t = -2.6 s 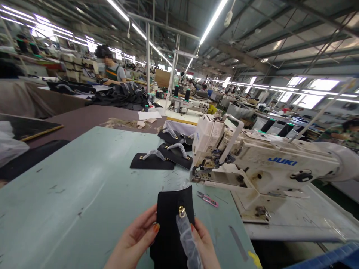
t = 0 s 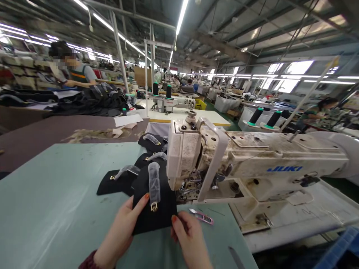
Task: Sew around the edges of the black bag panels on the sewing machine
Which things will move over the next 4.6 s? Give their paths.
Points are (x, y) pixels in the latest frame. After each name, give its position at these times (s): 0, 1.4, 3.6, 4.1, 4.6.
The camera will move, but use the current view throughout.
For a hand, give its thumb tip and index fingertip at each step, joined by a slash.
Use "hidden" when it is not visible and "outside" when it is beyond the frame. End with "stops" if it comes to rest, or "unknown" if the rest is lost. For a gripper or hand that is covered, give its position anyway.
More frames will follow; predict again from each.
black bag panel with wrapped handle: (155, 196) (154, 186) (144, 189) (142, 189) (135, 215)
left hand: (152, 195)/(151, 190) (162, 195)/(159, 203) (158, 203)/(158, 216) (159, 204)/(159, 218) (166, 226)/(170, 231)
right hand: (171, 215)/(173, 232) (177, 197)/(170, 209) unknown

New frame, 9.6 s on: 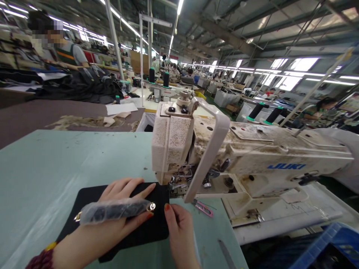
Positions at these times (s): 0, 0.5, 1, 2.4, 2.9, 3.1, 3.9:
black bag panel with wrapped handle: (119, 217) (119, 209) (120, 204) (120, 202) (119, 199) (120, 200) (135, 202)
left hand: (145, 210)/(153, 188) (150, 201)/(154, 181) (151, 200)/(153, 182) (153, 198)/(152, 188) (155, 193)/(153, 188) (153, 191)/(155, 188) (156, 220)/(158, 225)
right hand: (167, 204)/(166, 222) (168, 196)/(167, 214) (167, 207)/(159, 224) (167, 207)/(161, 227) (168, 201)/(164, 220) (168, 198)/(165, 218) (167, 192)/(167, 215)

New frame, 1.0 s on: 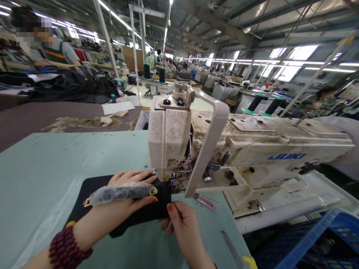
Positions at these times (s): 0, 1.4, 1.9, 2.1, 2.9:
black bag panel with wrapped handle: (123, 202) (123, 200) (122, 197) (123, 198) (138, 200)
left hand: (154, 197)/(155, 180) (155, 195)/(153, 185) (156, 190)/(155, 185) (155, 188)/(157, 185) (159, 216)/(161, 220)
right hand: (169, 203)/(163, 219) (170, 203)/(165, 222) (170, 197)/(167, 216) (170, 194)/(168, 214) (169, 188)/(170, 210)

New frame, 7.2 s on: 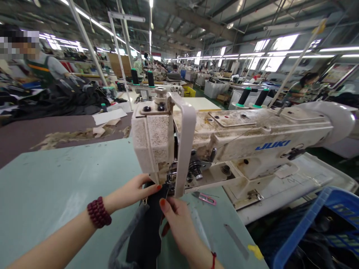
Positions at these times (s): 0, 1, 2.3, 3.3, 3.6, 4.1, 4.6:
black bag panel with wrapped handle: (146, 233) (156, 235) (162, 236) (160, 224) (161, 222) (160, 220) (158, 218)
left hand: (163, 188)/(162, 184) (165, 188)/(168, 189) (165, 209)/(169, 213) (159, 194)/(169, 200) (160, 190)/(168, 188) (164, 187)/(170, 182) (160, 186)/(166, 185)
right hand: (162, 198)/(156, 210) (166, 197)/(172, 211) (172, 231)/(173, 254) (172, 213)/(178, 231) (171, 205)/(178, 221) (170, 198)/(173, 212) (169, 193)/(174, 210)

